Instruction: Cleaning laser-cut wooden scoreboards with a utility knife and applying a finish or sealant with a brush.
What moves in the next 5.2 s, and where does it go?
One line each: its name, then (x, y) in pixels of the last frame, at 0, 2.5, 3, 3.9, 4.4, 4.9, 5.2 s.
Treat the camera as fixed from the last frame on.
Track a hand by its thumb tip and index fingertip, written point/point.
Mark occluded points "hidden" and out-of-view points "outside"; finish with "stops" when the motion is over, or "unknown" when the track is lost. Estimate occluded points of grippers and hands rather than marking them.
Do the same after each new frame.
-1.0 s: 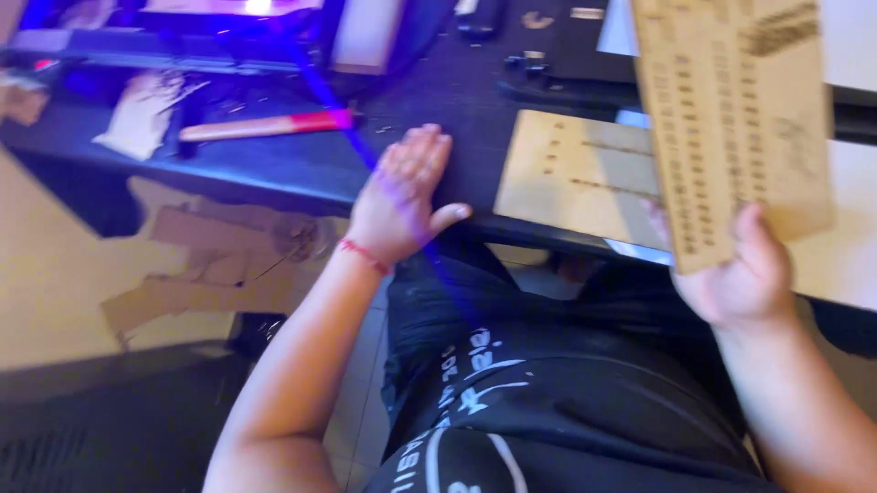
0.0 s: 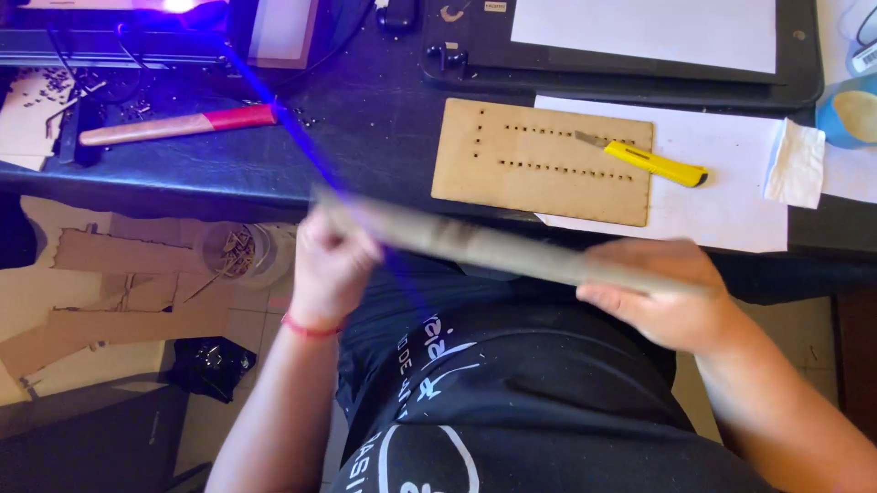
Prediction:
laser-cut wooden scoreboard: (507, 251) (307, 167) stops
small varnish bottle: hidden outside outside outside (777, 178) outside outside
black bottle cap: hidden hidden outside outside (790, 138) outside outside
small blue bowl: (852, 114) (852, 114) (852, 114) outside (749, 124) (774, 123) (774, 123)
left hand: (386, 242)/(385, 220) (457, 299)/(450, 304) (576, 290)/(571, 286) (794, 154)/(801, 144) (668, 142)/(683, 131) (665, 263)/(672, 260) (642, 284)/(650, 281)
right hand: (577, 294)/(570, 267) outside outside outside (765, 176)/(777, 151) outside outside

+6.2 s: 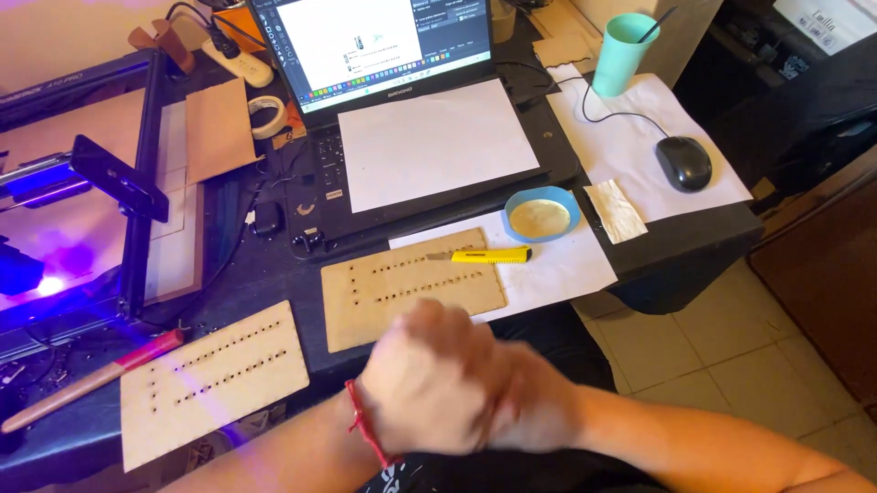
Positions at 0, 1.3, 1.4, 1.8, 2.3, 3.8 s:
small varnish bottle: hidden (572, 227) (577, 221) (590, 193) (594, 194) (593, 200)
black bottle cap: hidden (555, 205) (543, 209) (501, 223) (450, 327) (459, 333)
left hand: (521, 380)/(480, 364) (564, 217)/(543, 220) (559, 191)/(528, 224) (507, 238)/(501, 213) (456, 345)/(443, 314) (468, 353)/(455, 319)
right hand: (468, 409)/(475, 395) (539, 242)/(560, 213) (541, 237)/(563, 204) (573, 218)/(573, 176) (585, 218)/(583, 182) (589, 226)/(582, 187)

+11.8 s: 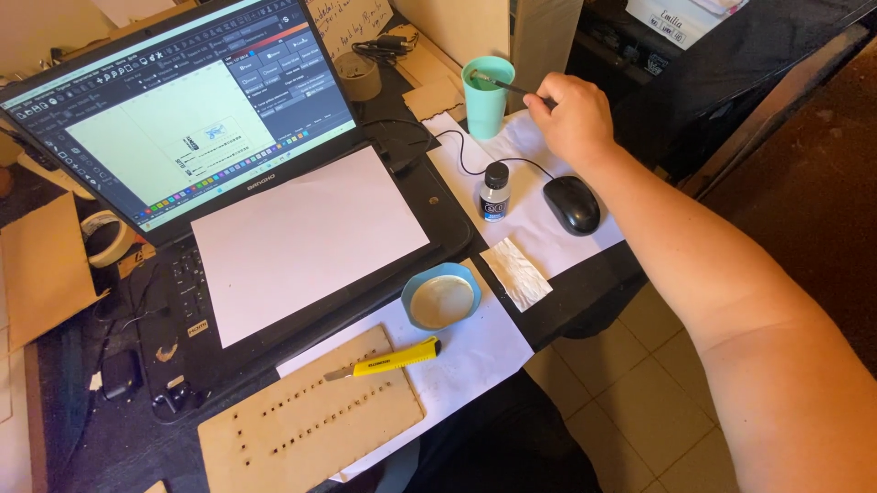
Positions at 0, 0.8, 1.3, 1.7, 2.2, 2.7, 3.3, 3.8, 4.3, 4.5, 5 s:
black-handled paintbrush: (521, 90) (539, 177) (554, 254) (567, 254) (590, 271) (533, 252) (566, 268) (568, 307) (548, 242) (528, 230) (543, 242)

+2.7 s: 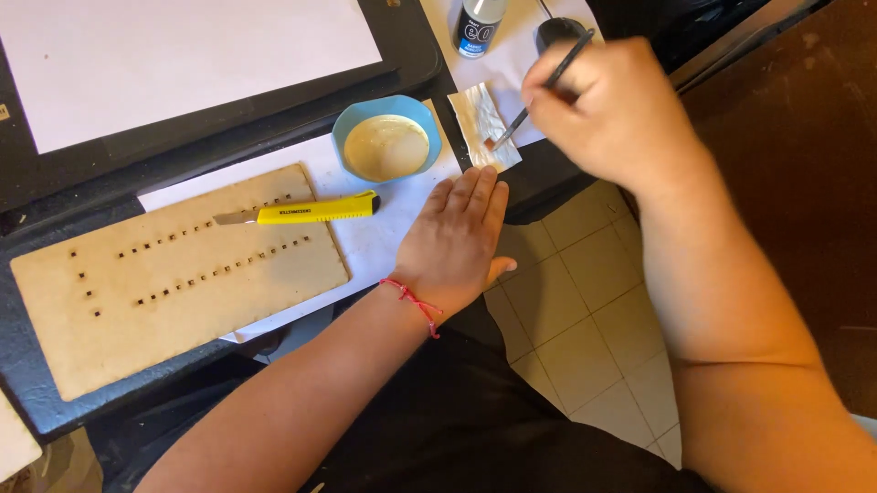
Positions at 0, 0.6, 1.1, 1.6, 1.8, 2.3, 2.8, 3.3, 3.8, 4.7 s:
folded white paper towel: (484, 127) (484, 127) (484, 127) (484, 127) (484, 127) (484, 127) (484, 127) (484, 127) (484, 127) (456, 235)
black-handled paintbrush: (548, 85) (576, 119) (562, 171) (558, 83) (538, 61) (553, 82) (530, 72) (521, 70) (644, 87) (584, 322)
left hand: (514, 264)/(503, 185) (506, 262)/(500, 186) (508, 261)/(502, 186) (507, 263)/(502, 182) (507, 263)/(501, 183) (507, 260)/(500, 183) (505, 263)/(501, 182) (504, 263)/(502, 180) (503, 252)/(494, 183) (453, 282)/(465, 279)
right hand: (529, 90)/(523, 99) (528, 122)/(515, 119) (530, 160)/(515, 152) (525, 111)/(522, 110) (508, 89)/(510, 88) (496, 96)/(503, 93) (490, 99)/(505, 99) (479, 96)/(501, 97) (616, 77)/(614, 80) (557, 340)/(536, 305)

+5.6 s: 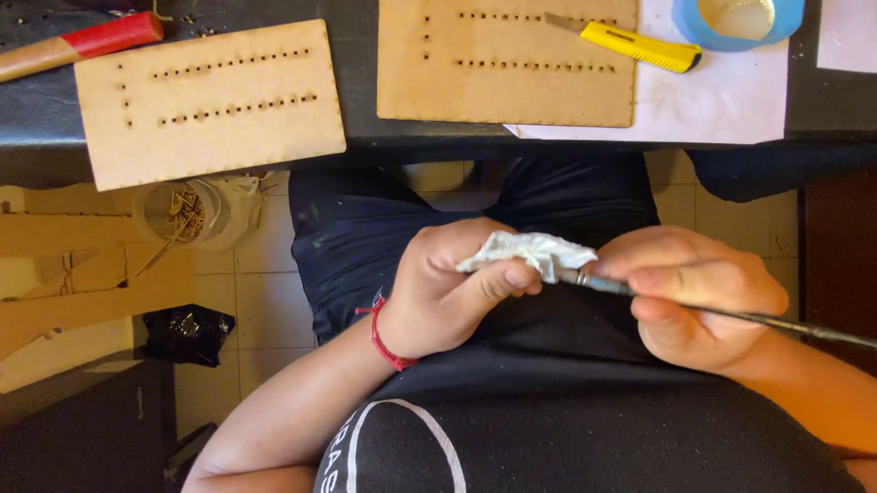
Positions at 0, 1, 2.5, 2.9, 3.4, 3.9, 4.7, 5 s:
folded white paper towel: (528, 253) (559, 306) (536, 247) (538, 249) (377, 174) (567, 182) (660, 195) (746, 184)
black-handled paintbrush: (706, 307) (702, 274) (687, 247) (697, 253) (801, 213) (790, 224) (843, 224) outside
left hand: (527, 272)/(533, 286) (574, 332)/(527, 329) (551, 275)/(514, 301) (545, 269)/(506, 295) (370, 182)/(389, 234) (556, 213)/(545, 254) (654, 230)/(599, 233) (709, 204)/(719, 179)
right hand: (645, 307)/(638, 279) (629, 282)/(595, 311) (597, 238)/(572, 277) (598, 239)/(583, 288) (708, 167)/(660, 227) (708, 197)/(662, 247) (768, 191)/(706, 241) (790, 210)/(759, 247)

